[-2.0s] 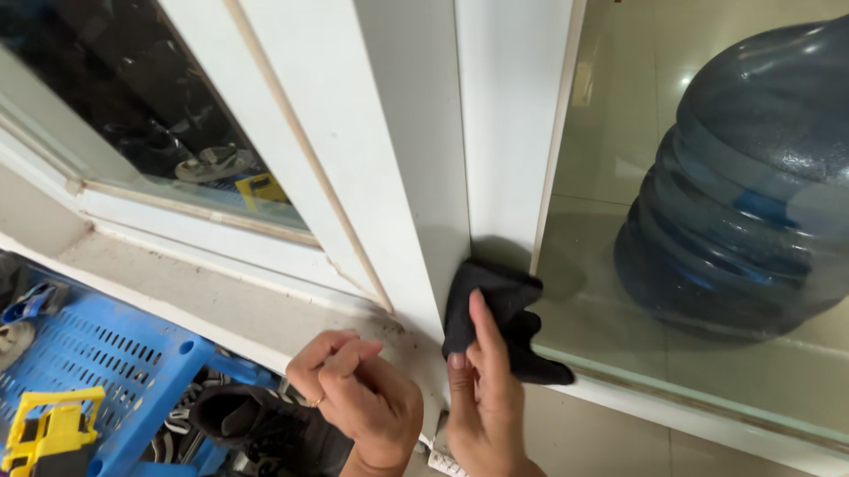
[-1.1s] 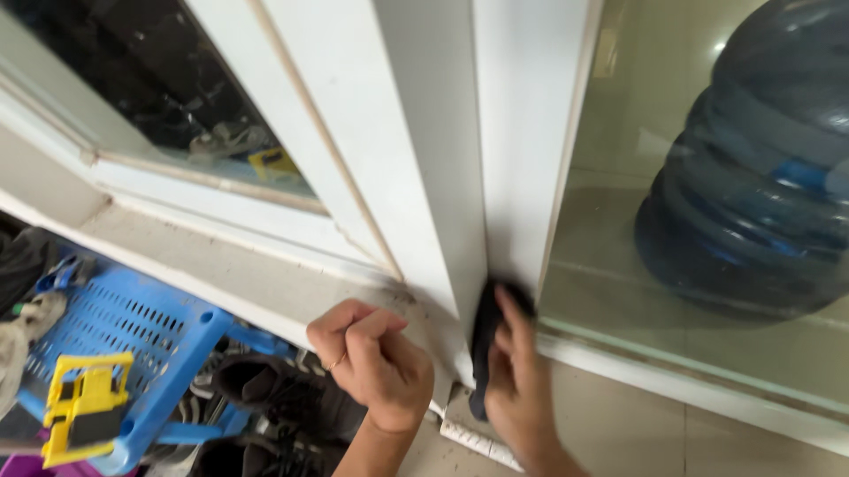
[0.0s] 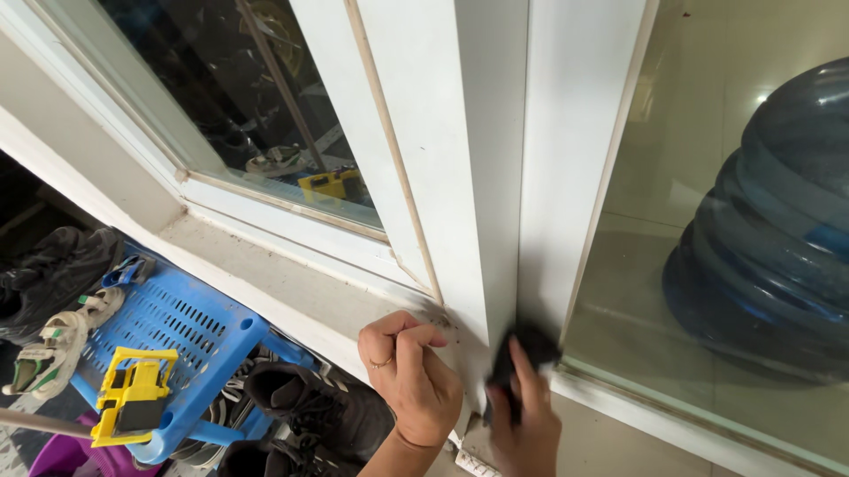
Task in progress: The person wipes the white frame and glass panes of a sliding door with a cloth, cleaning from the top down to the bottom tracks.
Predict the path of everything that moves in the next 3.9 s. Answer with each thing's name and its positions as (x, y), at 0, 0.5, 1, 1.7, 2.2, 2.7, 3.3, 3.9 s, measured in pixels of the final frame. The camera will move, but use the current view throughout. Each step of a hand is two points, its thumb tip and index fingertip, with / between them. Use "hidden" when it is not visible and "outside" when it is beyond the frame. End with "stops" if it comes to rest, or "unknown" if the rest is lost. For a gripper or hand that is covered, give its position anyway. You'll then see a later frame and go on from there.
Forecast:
black and green cleaning cloth: (520, 364) (503, 339) (526, 405) (193, 265) (134, 228) (171, 221) (261, 255) (184, 221)
left hand: (420, 341)/(437, 336) (398, 336)/(403, 336) (402, 358)/(399, 347) (213, 250)/(142, 214) (176, 229)/(116, 183) (181, 240)/(143, 185) (295, 280)/(275, 238) (235, 243)/(229, 234)
right hand: (493, 388)/(517, 344) (472, 349)/(514, 307) (515, 402)/(549, 359) (159, 273)/(157, 229) (217, 309)/(189, 294) (270, 129)/(236, 119) (301, 140)/(271, 118) (277, 126)/(234, 92)

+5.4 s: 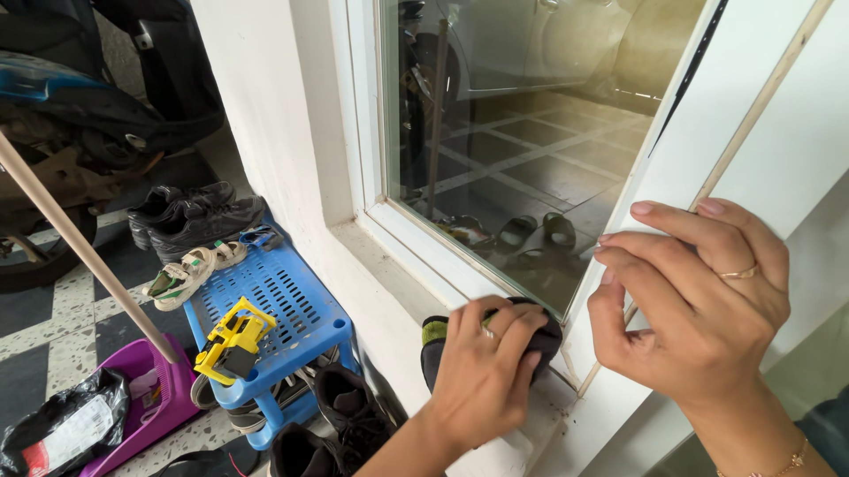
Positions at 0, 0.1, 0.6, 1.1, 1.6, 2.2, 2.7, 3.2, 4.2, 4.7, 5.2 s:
black and green cleaning cloth: (484, 344) (485, 344) (464, 356) (464, 373) (453, 367) (351, 297) (318, 151) (331, 212) (352, 223) (346, 243) (322, 254)
left hand: (533, 355)/(543, 324) (530, 362)/(542, 327) (531, 352)/(558, 328) (484, 318)/(505, 297) (472, 316)/(492, 296) (367, 221)/(366, 210) (316, 97)/(311, 82) (343, 195)/(336, 169) (360, 204)/(333, 185) (356, 248)/(348, 232) (503, 403)/(504, 374)
right hand: (625, 257)/(608, 262) (625, 259)/(606, 262) (619, 259)/(603, 265) (603, 269)/(584, 269) (577, 271)/(565, 268) (594, 281)/(577, 266) (607, 295)/(590, 284) (647, 301)/(636, 293) (581, 292)/(574, 274) (563, 281)/(556, 269) (585, 278)/(576, 272)

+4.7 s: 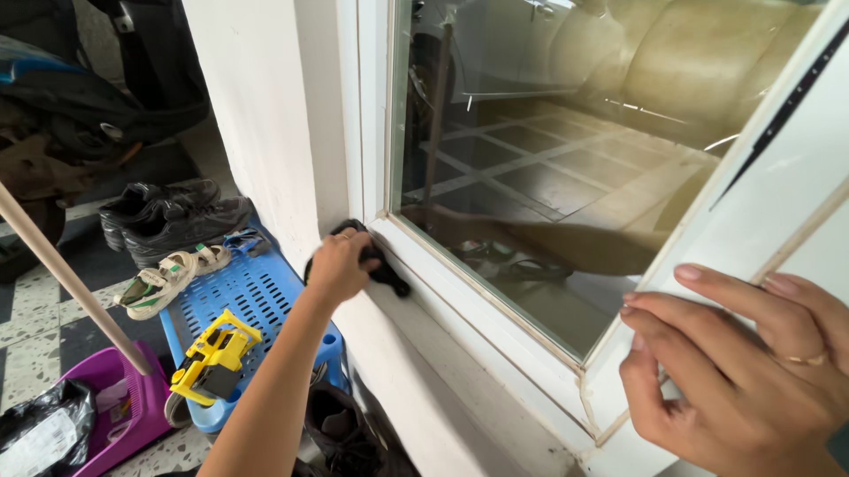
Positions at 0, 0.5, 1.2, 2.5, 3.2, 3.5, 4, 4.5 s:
black and green cleaning cloth: (363, 257) (341, 269) (294, 295) (312, 236) (354, 271) (432, 336) (566, 463) (452, 341)
left hand: (375, 262)/(365, 245) (551, 454)/(549, 418) (320, 271)/(289, 238) (347, 251)/(347, 251) (373, 272)/(374, 260) (446, 346)/(454, 318) (552, 448)/(550, 434) (482, 374)/(477, 365)
right hand: (654, 334)/(642, 318) (687, 335)/(670, 325) (675, 337)/(663, 324) (661, 348)/(643, 323) (662, 343)/(651, 319) (681, 338)/(665, 325) (674, 335)/(661, 327) (664, 349)/(646, 330)

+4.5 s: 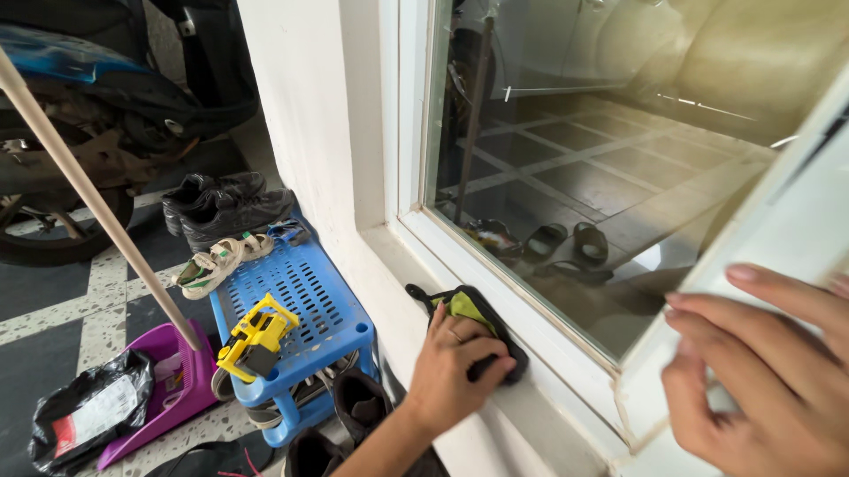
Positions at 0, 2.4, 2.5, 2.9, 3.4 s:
black and green cleaning cloth: (474, 327) (457, 302) (416, 260) (376, 239) (586, 455)
left hand: (502, 362)/(498, 353) (480, 331)/(484, 328) (437, 285)/(443, 278) (405, 247)/(395, 232) (615, 476)/(621, 475)
right hand: (699, 344)/(680, 323) (709, 331)/(683, 308) (720, 331)/(698, 319) (715, 323)/(687, 306) (683, 300)/(666, 307)

